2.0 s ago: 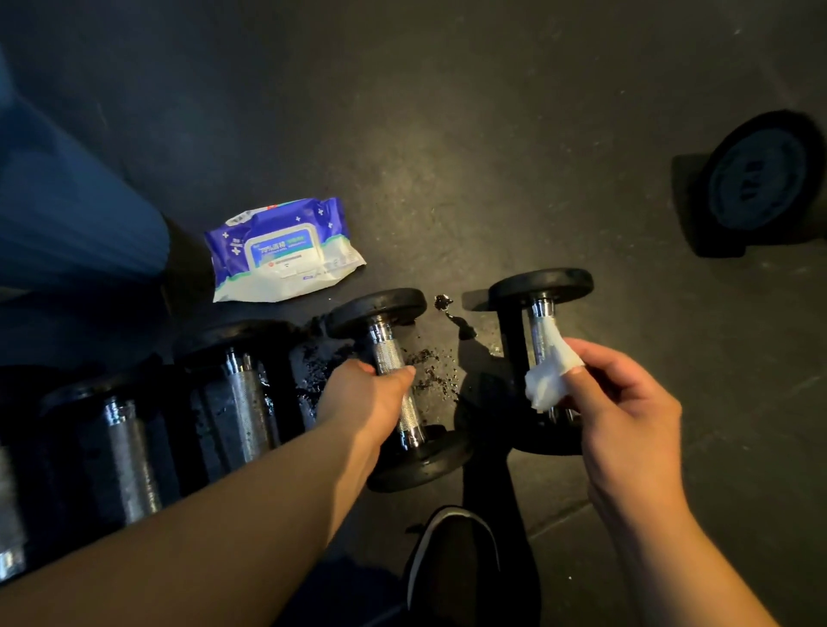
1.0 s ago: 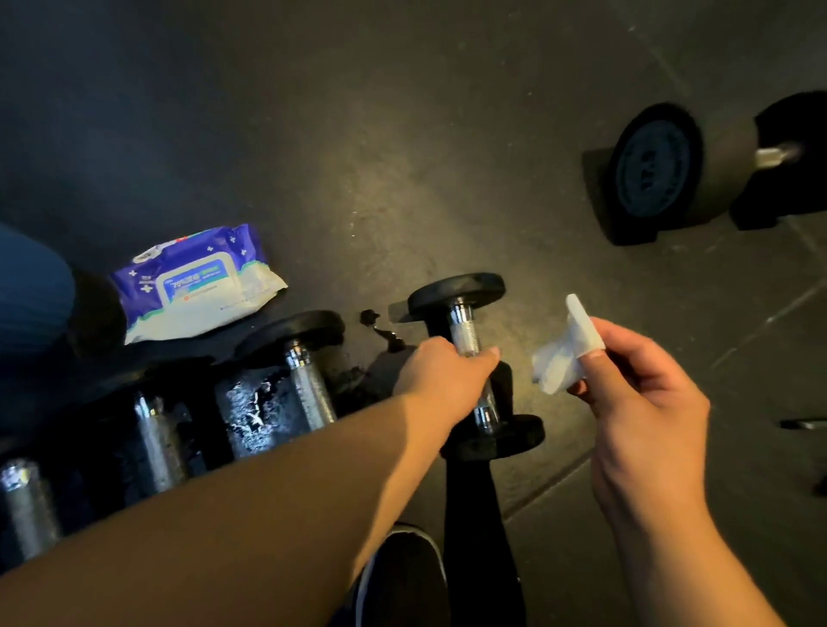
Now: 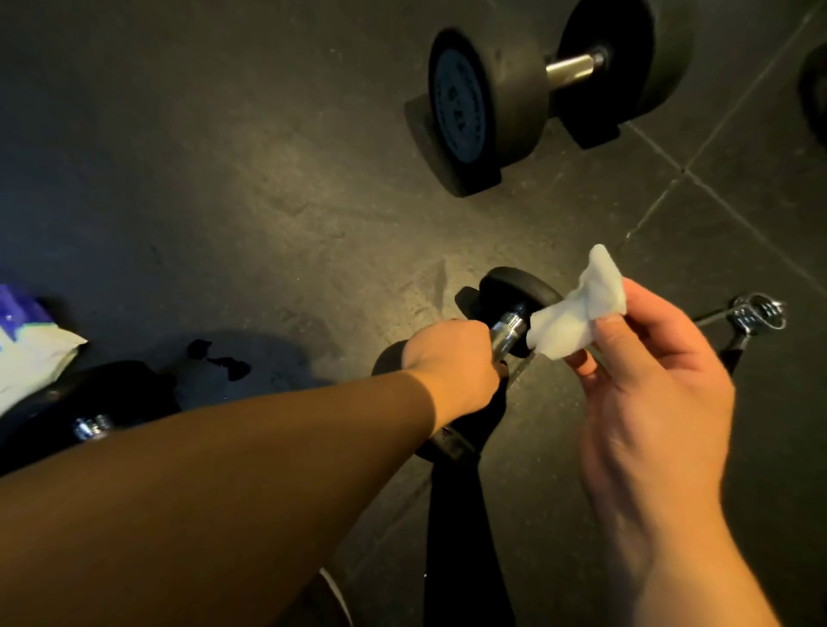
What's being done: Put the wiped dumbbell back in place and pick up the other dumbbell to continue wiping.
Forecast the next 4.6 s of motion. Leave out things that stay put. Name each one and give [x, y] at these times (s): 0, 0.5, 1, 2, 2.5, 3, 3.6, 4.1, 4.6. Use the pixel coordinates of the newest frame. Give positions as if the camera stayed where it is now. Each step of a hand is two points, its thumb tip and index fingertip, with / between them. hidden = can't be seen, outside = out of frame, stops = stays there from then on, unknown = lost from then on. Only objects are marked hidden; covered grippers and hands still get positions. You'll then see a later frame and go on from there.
white wet wipe: [580, 308] [581, 309] [371, 339] [121, 427] [98, 433] [130, 435] [79, 448] [100, 444] [96, 455]
small black dumbbell with chrome handle: [485, 365] [488, 368] [72, 260] stops
small black dumbbell with chrome handle: [103, 446] [103, 446] [103, 446] [180, 456] [190, 464] [194, 470] [164, 482] [174, 482] [163, 490]
left hand: [500, 363]/[480, 354] [501, 366]/[484, 353] [196, 399]/[179, 374] [167, 470]/[155, 481] [169, 507]/[177, 484] [172, 505]/[183, 480] [135, 510]/[111, 511] [143, 527]/[160, 504] [128, 599]/[149, 622]
right hand: [598, 314]/[601, 284] [602, 314]/[604, 285] [384, 330]/[384, 306] [142, 419]/[101, 407] [126, 438]/[95, 425] [148, 435]/[115, 427] [114, 454]/[73, 446] [133, 451]/[93, 442] [128, 460]/[91, 452]

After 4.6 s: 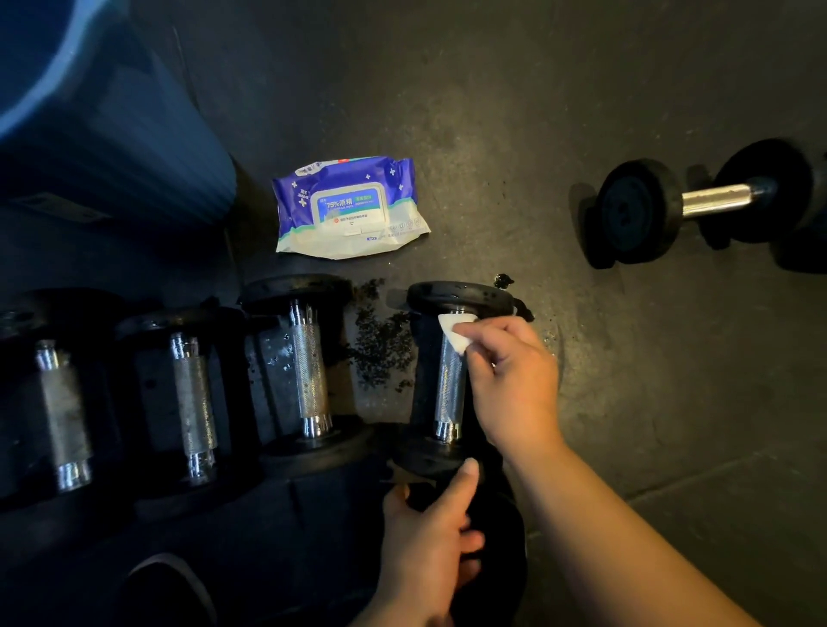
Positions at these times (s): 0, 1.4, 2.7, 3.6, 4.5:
white wet wipe: [455, 331] [452, 337] [439, 341] [453, 344] [457, 346]
left hand: [480, 454]/[442, 474] [448, 452]/[409, 451] [444, 319]/[473, 296] [443, 316]/[475, 293] [456, 314]/[466, 292]
right hand: [472, 347]/[456, 328] [462, 336]/[451, 331] [445, 335]/[434, 337] [453, 335]/[442, 338] [451, 334]/[441, 341]

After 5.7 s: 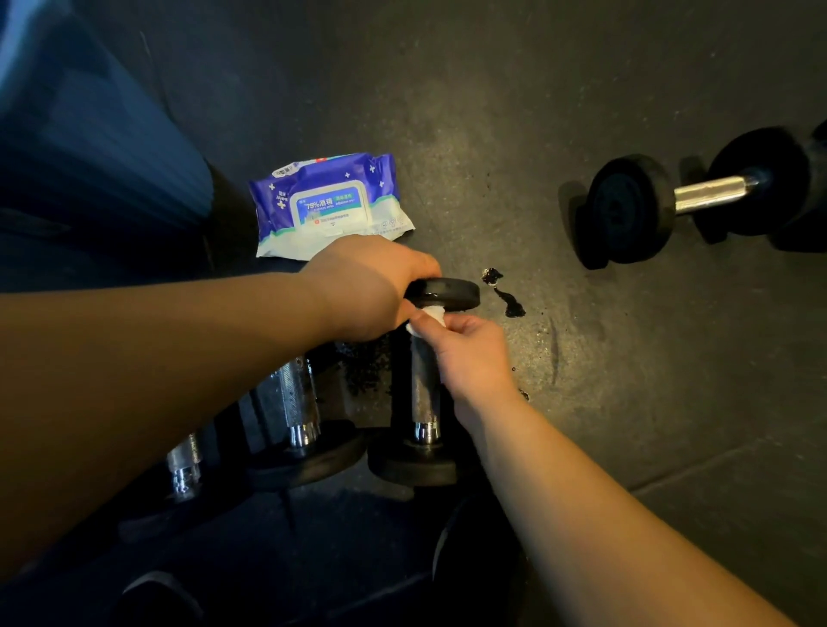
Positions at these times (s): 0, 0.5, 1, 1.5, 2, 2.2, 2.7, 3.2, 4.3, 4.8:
white wet wipe: [428, 319] [431, 324] [440, 317] [434, 328] [434, 315] [438, 325] [430, 333] [434, 334] [437, 388] [431, 391]
left hand: [422, 305]/[438, 280] [433, 297]/[439, 280] [429, 302]/[450, 275] [421, 294]/[446, 265] [421, 295]/[449, 270] [419, 292]/[449, 271] [417, 289]/[445, 273] [424, 288]/[445, 273] [419, 291]/[445, 281] [437, 286]/[443, 277]
right hand: [409, 307]/[411, 331] [420, 319]/[411, 325] [417, 305]/[417, 322] [429, 312]/[408, 320] [412, 305]/[417, 330] [429, 315]/[429, 320] [426, 330]/[416, 339] [428, 329]/[422, 335] [448, 372]/[433, 374] [414, 405]/[428, 399]

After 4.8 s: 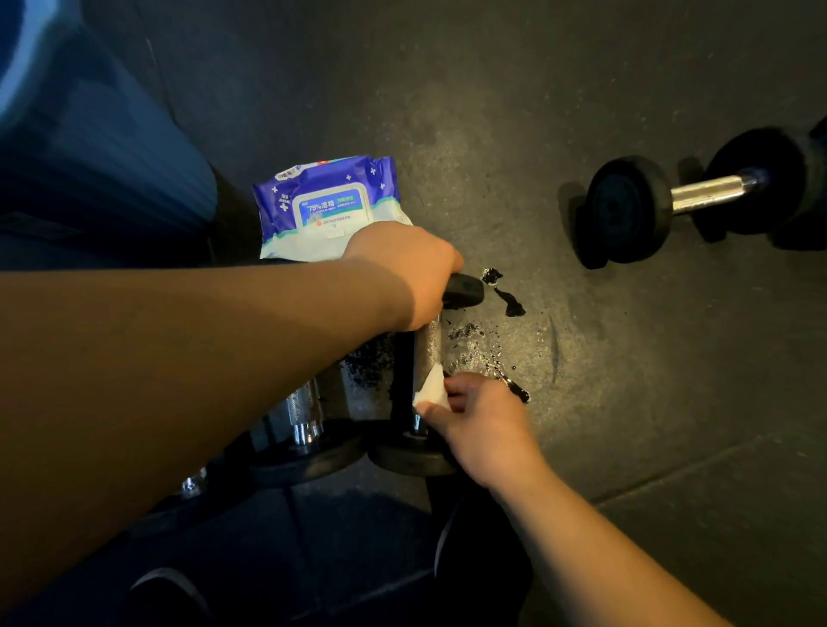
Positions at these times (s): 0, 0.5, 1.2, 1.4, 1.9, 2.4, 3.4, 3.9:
white wet wipe: [432, 389] [422, 397] [442, 406] [438, 403] [432, 400] [445, 391] [455, 379] [441, 304]
left hand: [437, 286]/[443, 277] [435, 287]/[444, 279] [440, 304]/[455, 281] [416, 302]/[433, 279] [435, 293]/[448, 268] [403, 297]/[419, 271] [413, 292]/[440, 246] [322, 257]/[352, 190]
right hand: [415, 403]/[429, 397] [404, 406]/[416, 404] [424, 407]/[464, 406] [418, 411]/[459, 405] [411, 406]/[452, 401] [419, 399]/[458, 394] [457, 380]/[458, 356] [433, 306]/[435, 285]

